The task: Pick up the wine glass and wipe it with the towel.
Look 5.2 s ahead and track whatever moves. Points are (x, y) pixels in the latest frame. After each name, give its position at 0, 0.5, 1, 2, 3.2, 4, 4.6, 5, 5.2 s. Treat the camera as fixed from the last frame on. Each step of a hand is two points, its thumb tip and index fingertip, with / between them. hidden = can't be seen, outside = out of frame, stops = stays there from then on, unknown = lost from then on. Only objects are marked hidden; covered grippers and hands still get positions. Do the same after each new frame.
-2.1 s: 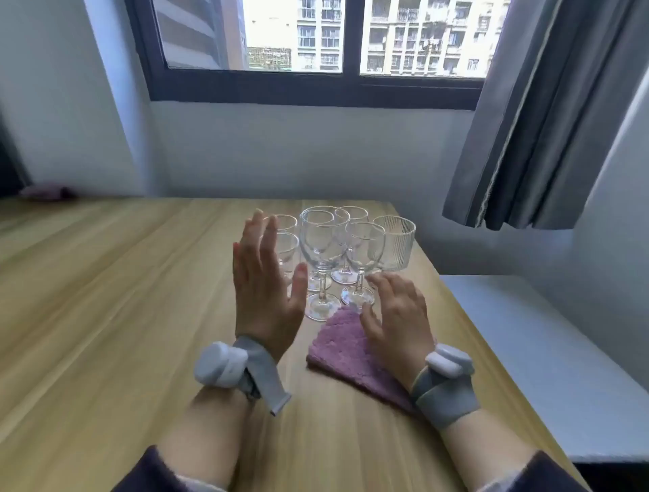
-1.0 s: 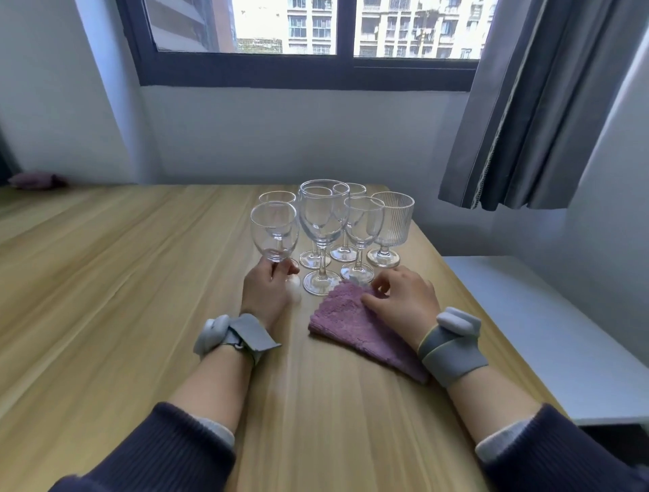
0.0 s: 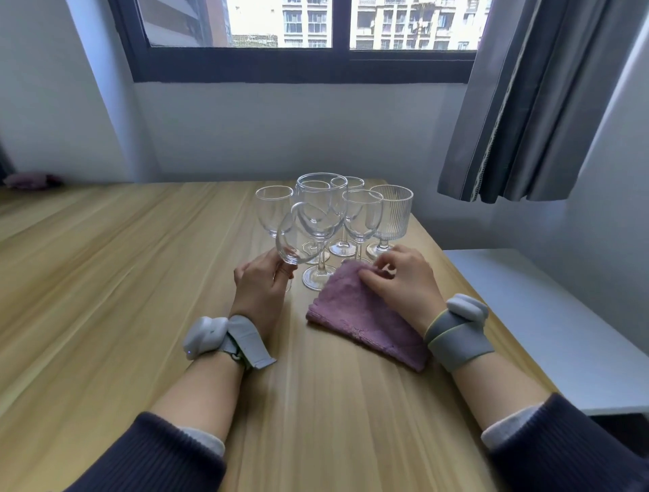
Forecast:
small clear wine glass: (296, 244) (318, 258) (313, 264) (330, 272) (337, 270) (330, 275) stops
pink and grey towel: (360, 317) (388, 262) (357, 276) (373, 276) (377, 286) (374, 284) (372, 289) (372, 275) (373, 296)
left hand: (292, 256)/(293, 262) (305, 267)/(298, 269) (304, 272)/(305, 267) (325, 278)/(321, 273) (304, 252)/(301, 261) (299, 264)/(296, 281) (294, 256)/(296, 267) (297, 263)/(290, 277) (301, 256)/(296, 275)
right hand: (362, 267)/(371, 273) (409, 211)/(404, 223) (343, 273)/(353, 249) (331, 272)/(344, 274) (357, 239)/(360, 263) (352, 242)/(357, 257) (356, 235)/(351, 269) (333, 260)/(347, 275) (338, 256)/(344, 268)

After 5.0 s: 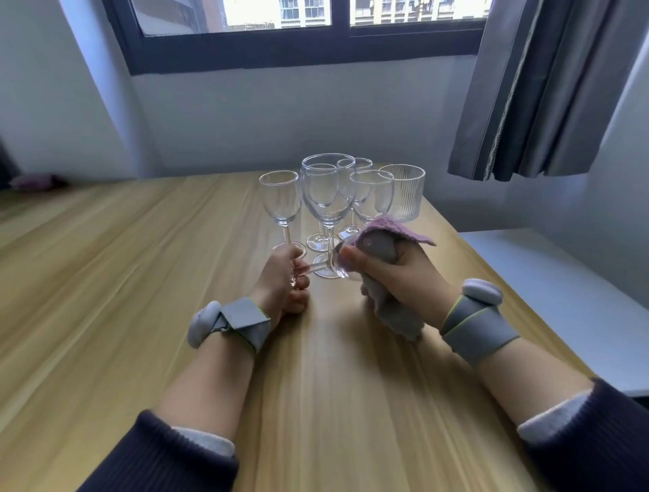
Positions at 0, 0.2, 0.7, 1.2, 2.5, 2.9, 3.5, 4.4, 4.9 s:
small clear wine glass: (340, 260) (341, 264) (334, 260) (340, 259) (343, 253) (338, 244) (340, 252) stops
pink and grey towel: (385, 259) (387, 280) (379, 261) (389, 272) (384, 277) (388, 248) (378, 276) (387, 256) (383, 275)
left hand: (305, 251)/(299, 265) (309, 243)/(304, 263) (296, 233)/(301, 258) (301, 231)/(305, 257) (306, 223)/(303, 233) (279, 200)/(310, 234) (308, 225)/(304, 236) (314, 236)/(310, 240) (318, 240)/(316, 225)
right hand: (343, 244)/(358, 260) (348, 240)/(354, 253) (339, 260)/(351, 257) (346, 245)/(357, 255) (355, 234)/(353, 253) (348, 242)/(364, 266) (353, 234)/(351, 247) (354, 235)/(357, 251) (358, 227)/(355, 251)

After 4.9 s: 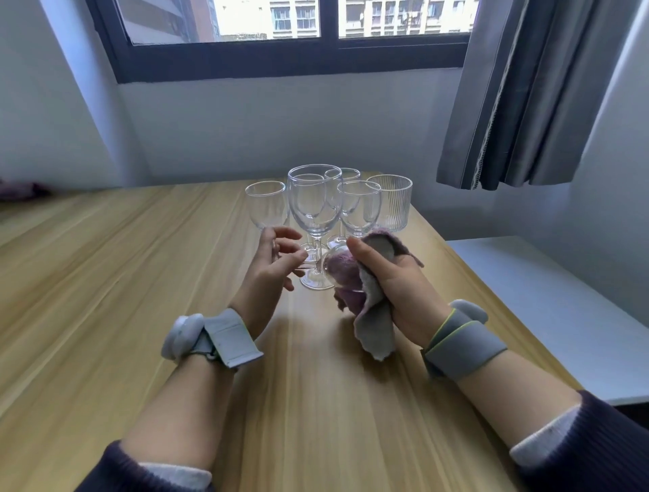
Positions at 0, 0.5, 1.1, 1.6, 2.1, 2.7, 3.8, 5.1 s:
small clear wine glass: (329, 266) (324, 265) (340, 271) (339, 266) (326, 257) (316, 235) (356, 253) (380, 254)
pink and grey towel: (370, 287) (378, 253) (383, 283) (386, 262) (398, 240) (378, 246) (362, 251) (376, 253)
left hand: (304, 252)/(303, 237) (293, 248)/(315, 262) (302, 246)/(299, 265) (297, 258)/(297, 277) (280, 260)/(283, 275) (278, 249)/(280, 267) (324, 269)/(338, 281) (355, 283)/(365, 282)
right hand: (344, 239)/(342, 263) (328, 269)/(345, 281) (378, 226)/(375, 268) (381, 220)/(383, 277) (422, 204)/(406, 223) (371, 258)/(371, 254) (354, 232)/(354, 230) (365, 229)/(363, 223)

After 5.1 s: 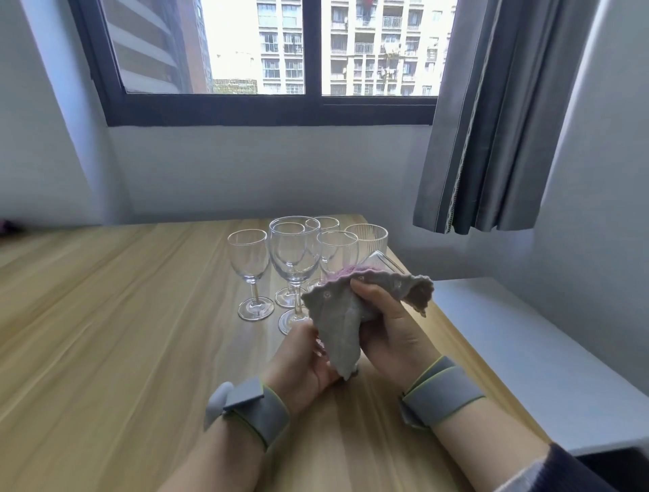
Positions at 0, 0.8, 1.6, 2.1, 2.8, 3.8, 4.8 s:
small clear wine glass: (357, 304) (356, 304) (351, 309) (342, 307) (348, 315) (344, 313) (336, 311)
pink and grey towel: (353, 304) (367, 299) (362, 307) (359, 305) (365, 316) (359, 312) (361, 307)
left hand: (333, 332)/(342, 333) (320, 301)/(318, 306) (317, 300)/(314, 308) (317, 326)/(320, 327) (316, 301)/(310, 307) (302, 303)/(302, 310) (304, 331)/(305, 335)
right hand: (341, 283)/(341, 274) (364, 273)/(352, 278) (359, 278)/(355, 281) (351, 280)/(340, 275) (355, 282)/(350, 293) (353, 279)/(347, 287) (356, 274)/(347, 275)

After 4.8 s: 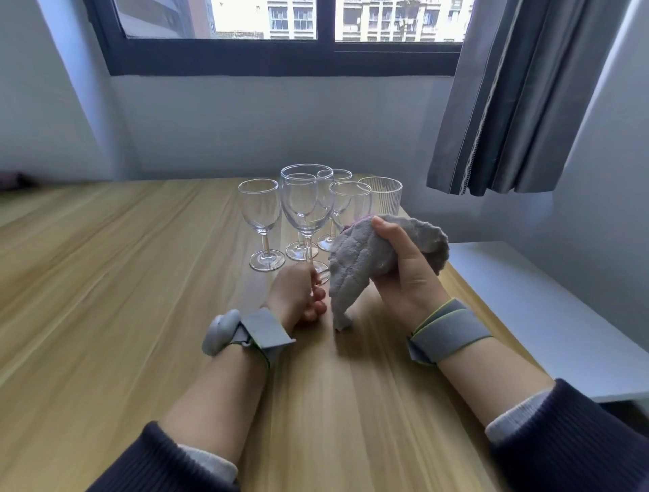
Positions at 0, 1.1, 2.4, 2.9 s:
small clear wine glass: (347, 262) (335, 274) (348, 264) (367, 250)
pink and grey towel: (373, 256) (365, 267) (372, 260) (367, 256)
left hand: (315, 280)/(316, 283) (304, 275)/(305, 280) (304, 251)/(314, 272) (306, 234)/(347, 254)
right hand: (370, 221)/(359, 225) (359, 232)/(367, 231) (369, 220)/(366, 224) (366, 217)/(350, 226)

